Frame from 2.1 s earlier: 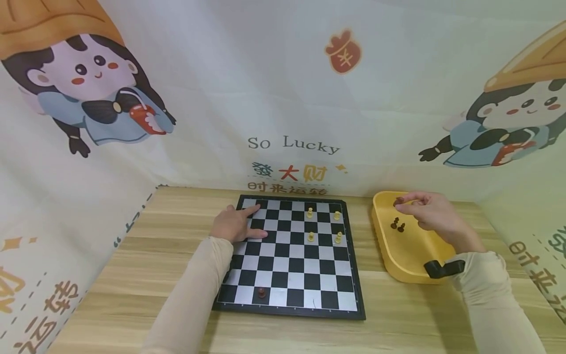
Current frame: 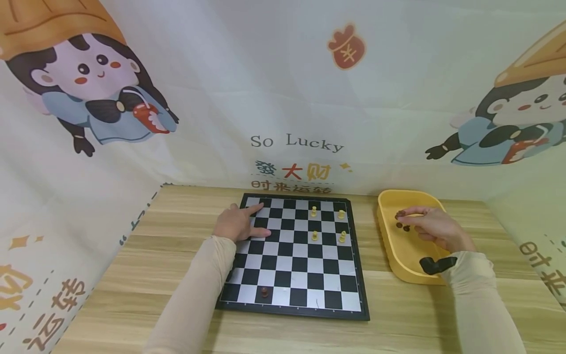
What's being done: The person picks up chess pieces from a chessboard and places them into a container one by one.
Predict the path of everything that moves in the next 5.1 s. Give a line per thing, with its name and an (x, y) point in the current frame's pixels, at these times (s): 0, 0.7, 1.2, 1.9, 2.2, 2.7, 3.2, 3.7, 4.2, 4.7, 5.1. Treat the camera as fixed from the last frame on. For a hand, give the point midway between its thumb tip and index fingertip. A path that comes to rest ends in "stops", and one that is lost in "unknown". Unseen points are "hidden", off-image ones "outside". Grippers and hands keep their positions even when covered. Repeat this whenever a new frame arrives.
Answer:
dark brown chess piece: (400, 214) (401, 214) (398, 223) (399, 224) (393, 229) (388, 228) stops
right hand: (382, 216) (382, 216) (380, 223) (380, 224) (382, 225) (383, 222) (381, 211) (360, 211) (333, 223) (303, 243) (288, 256)

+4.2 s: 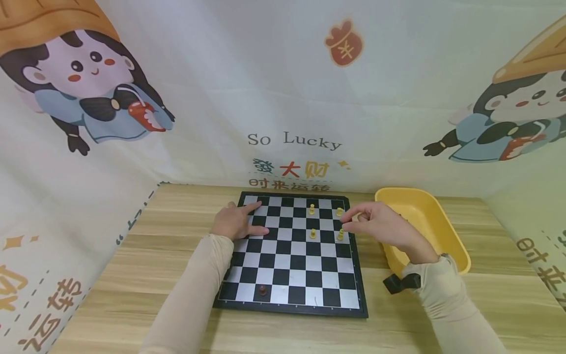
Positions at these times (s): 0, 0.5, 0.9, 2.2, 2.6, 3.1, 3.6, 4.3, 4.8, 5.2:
dark brown chess piece: (263, 290) (263, 290) (263, 290) (263, 290) (263, 290) (263, 290) (263, 288) (264, 288) (273, 277) (286, 261)
right hand: (331, 221) (301, 241) (287, 255) (260, 283) (259, 284) (259, 286) (257, 285) (259, 284) (267, 275) (278, 258)

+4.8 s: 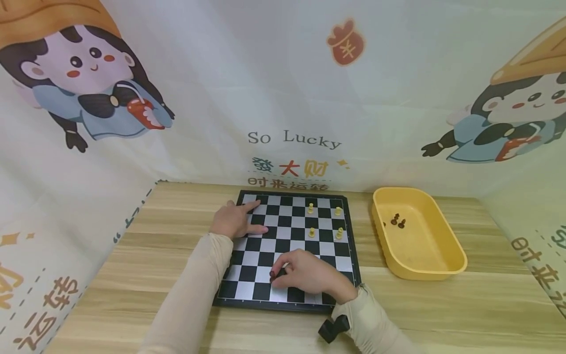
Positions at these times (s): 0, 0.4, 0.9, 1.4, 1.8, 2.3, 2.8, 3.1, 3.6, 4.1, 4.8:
dark brown chess piece: (272, 275) (285, 260) (310, 239) (329, 227) (350, 224) (367, 229) (386, 233) (393, 227) (395, 217) (395, 214) (392, 223)
right hand: (267, 274) (277, 256) (300, 238) (319, 225) (337, 222) (354, 229) (372, 235) (378, 228) (379, 219) (380, 215) (377, 224)

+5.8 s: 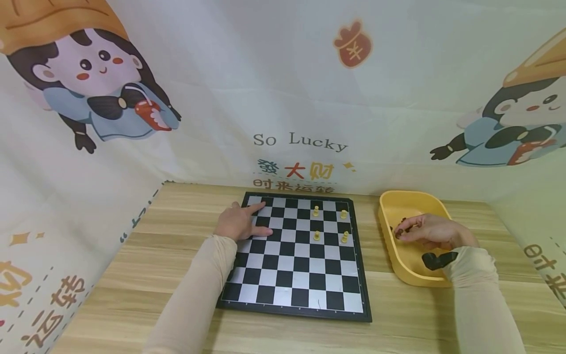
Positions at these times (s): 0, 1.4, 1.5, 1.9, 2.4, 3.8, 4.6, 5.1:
right hand: (382, 234) (381, 218) (379, 216) (368, 212) (358, 210) (335, 220) (332, 235) (335, 235)

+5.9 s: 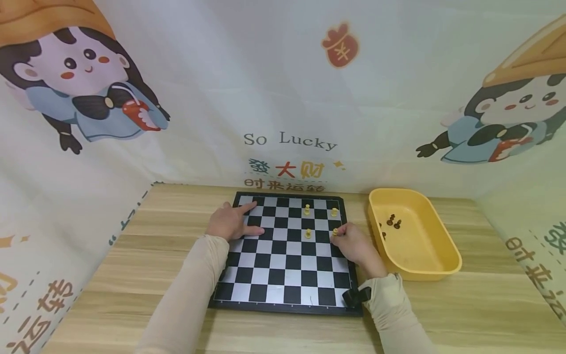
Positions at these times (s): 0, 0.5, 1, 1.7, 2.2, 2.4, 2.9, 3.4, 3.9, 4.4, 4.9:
pale yellow chess piece: (336, 233) (335, 229) (359, 221) (398, 216) (406, 230) (406, 229) (408, 227) (406, 224) (401, 230) (400, 233) (397, 237)
right hand: (324, 234) (324, 229) (343, 219) (379, 217) (384, 229) (384, 229) (385, 225) (385, 224) (382, 230) stops

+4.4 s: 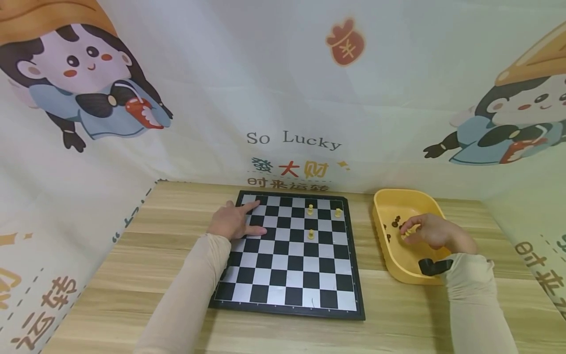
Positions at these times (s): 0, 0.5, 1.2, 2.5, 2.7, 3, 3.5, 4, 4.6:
right hand: (386, 234) (387, 234) (375, 220) (318, 221) (311, 222) (306, 224) (300, 225) (301, 229) (302, 231)

